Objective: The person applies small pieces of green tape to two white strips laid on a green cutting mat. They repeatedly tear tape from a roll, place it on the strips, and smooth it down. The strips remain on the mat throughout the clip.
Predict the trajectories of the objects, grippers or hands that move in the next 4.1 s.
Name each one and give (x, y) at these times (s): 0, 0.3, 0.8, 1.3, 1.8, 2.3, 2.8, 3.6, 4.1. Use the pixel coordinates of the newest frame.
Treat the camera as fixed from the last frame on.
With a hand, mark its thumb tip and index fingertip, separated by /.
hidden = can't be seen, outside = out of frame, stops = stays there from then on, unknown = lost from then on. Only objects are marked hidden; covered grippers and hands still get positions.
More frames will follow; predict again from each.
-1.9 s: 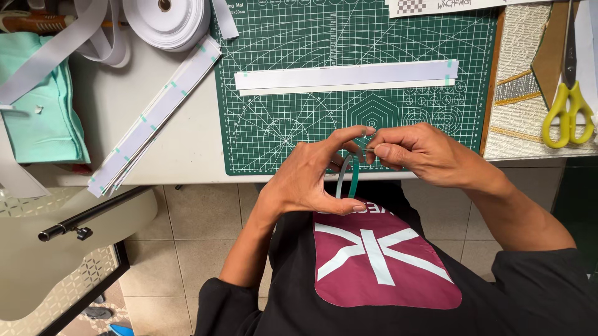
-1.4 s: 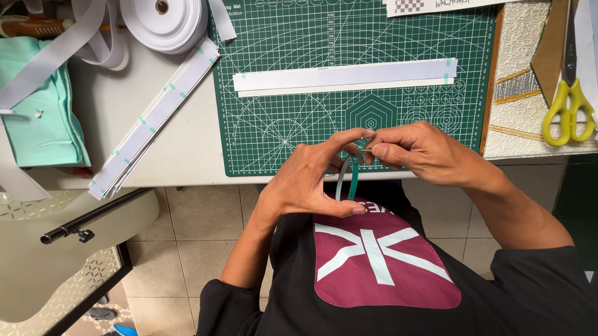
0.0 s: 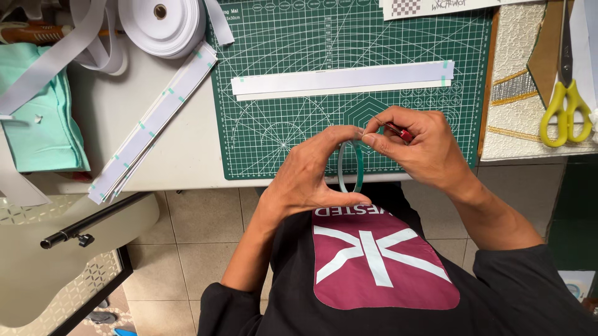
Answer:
green tape roll: (350, 167) (348, 168) (353, 173) (347, 167) (349, 170) (351, 170) (356, 145) (468, 102) (539, 75)
red-handled thread snips: (398, 132) (398, 130) (395, 125) (368, 143) (365, 147) (367, 145) (386, 170) hidden hidden
small piece of green tape: hidden hidden hidden hidden hidden hidden (343, 111) (357, 117) (328, 124)
left hand: (369, 204)/(359, 133) (368, 202)/(359, 133) (363, 213)/(364, 136) (359, 204)/(356, 129) (361, 206)/(358, 132) (362, 206)/(360, 132) (372, 171)/(345, 101) (366, 152)/(353, 114) (347, 155)/(330, 119)
right hand: (366, 140)/(368, 133) (366, 137)/(368, 132) (365, 140)/(365, 139) (374, 144)/(369, 147) (367, 151)/(368, 158) (373, 147)/(375, 158) (358, 184)/(360, 168) unknown

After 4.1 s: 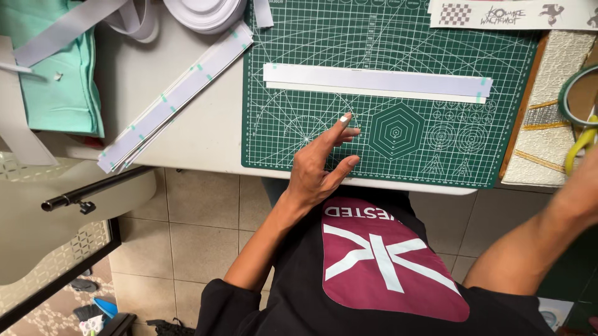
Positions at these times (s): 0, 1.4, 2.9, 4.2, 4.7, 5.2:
left hand: (360, 156)/(348, 114) (376, 135)/(365, 93) (381, 148)/(370, 98) stops
right hand: (558, 125)/(581, 110) (478, 83)/(485, 67) (376, 130)/(395, 78) (363, 118)/(376, 72) (372, 110)/(388, 70) (395, 113)/(414, 74)

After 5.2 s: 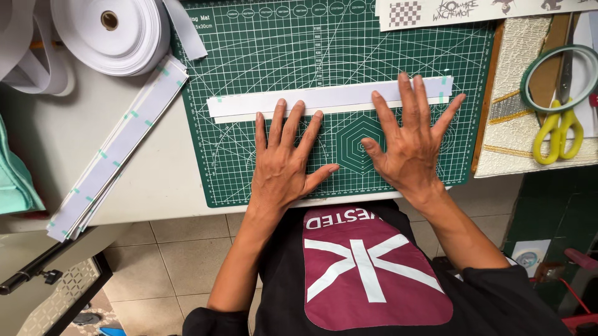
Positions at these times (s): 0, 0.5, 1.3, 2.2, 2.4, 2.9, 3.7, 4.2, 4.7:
left hand: (344, 170)/(322, 113) (350, 173)/(330, 114) (361, 172)/(337, 112) (368, 179)/(339, 115) (369, 180)/(340, 116) (369, 183)/(340, 117) (377, 182)/(341, 116) (374, 182)/(339, 118) (372, 182)/(337, 122)

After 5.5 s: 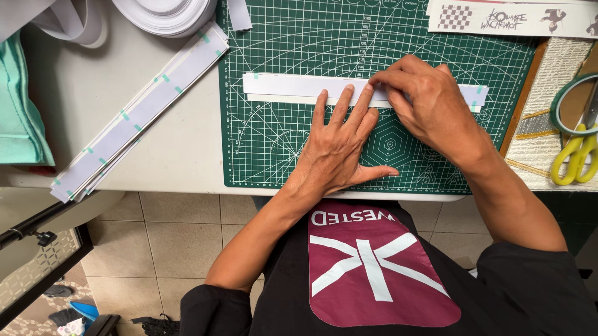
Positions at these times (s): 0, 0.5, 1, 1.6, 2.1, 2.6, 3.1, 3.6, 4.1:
small piece of green tape: hidden hidden (382, 83) (372, 83) stops
small piece of green tape: hidden hidden hidden hidden hidden (375, 116) (378, 128) (383, 138) (387, 148)
left hand: (398, 177)/(367, 115) (399, 175)/(366, 113) (402, 176)/(369, 114) (399, 171)/(366, 110) (392, 165)/(364, 110) (385, 179)/(375, 115) (382, 179)/(379, 125) (354, 136)/(348, 116) (384, 149)/(380, 143)
right hand: (386, 89)/(376, 83) (387, 88)/(376, 82) (398, 108)/(386, 84) (385, 116)/(376, 87) (389, 115)/(377, 88) (403, 124)/(404, 115) (387, 136)/(404, 124) (399, 139)/(424, 131) (391, 149)/(411, 135)

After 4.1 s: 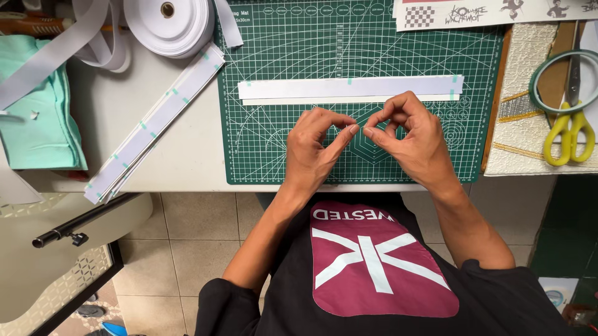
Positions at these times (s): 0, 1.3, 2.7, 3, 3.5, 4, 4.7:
small piece of green tape: (361, 129) (352, 97) (347, 96) (347, 95) stops
left hand: (356, 128)/(352, 124) (328, 122)/(351, 107) (327, 120)/(348, 104) (328, 121)/(351, 108) (332, 81)/(330, 77) stops
right hand: (366, 131)/(383, 116) (352, 82)/(354, 69) (343, 81)/(349, 63) (342, 80)/(350, 62) (340, 80)/(348, 63) stops

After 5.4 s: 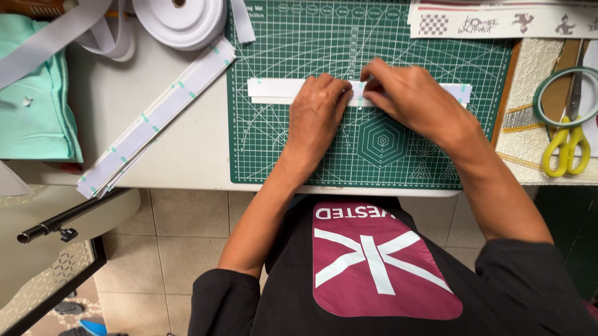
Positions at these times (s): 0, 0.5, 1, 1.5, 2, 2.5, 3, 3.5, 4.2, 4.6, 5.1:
green tape roll: (566, 97) (566, 97) (566, 97) (566, 97) (568, 100) (431, 114) (378, 132) (372, 135) (383, 172) (373, 179) (376, 187)
left hand: (350, 91)/(347, 87) (358, 112)/(349, 92) (308, 124)/(285, 101) (297, 109)/(286, 100) (352, 134)/(345, 125) (416, 172)/(396, 98) (412, 176)/(379, 89) (397, 174)/(387, 106) (398, 210)/(393, 136) (406, 204)/(401, 128) (412, 204)/(409, 123)
right hand: (366, 95)/(366, 77) (373, 122)/(362, 99) (370, 125)/(367, 105) (496, 137)/(506, 122) (547, 136)/(565, 120) (439, 158)/(450, 144) (418, 169)/(420, 143) (401, 153)/(407, 133) (402, 150)/(411, 140) (415, 145)/(424, 136) (408, 140)/(416, 129)

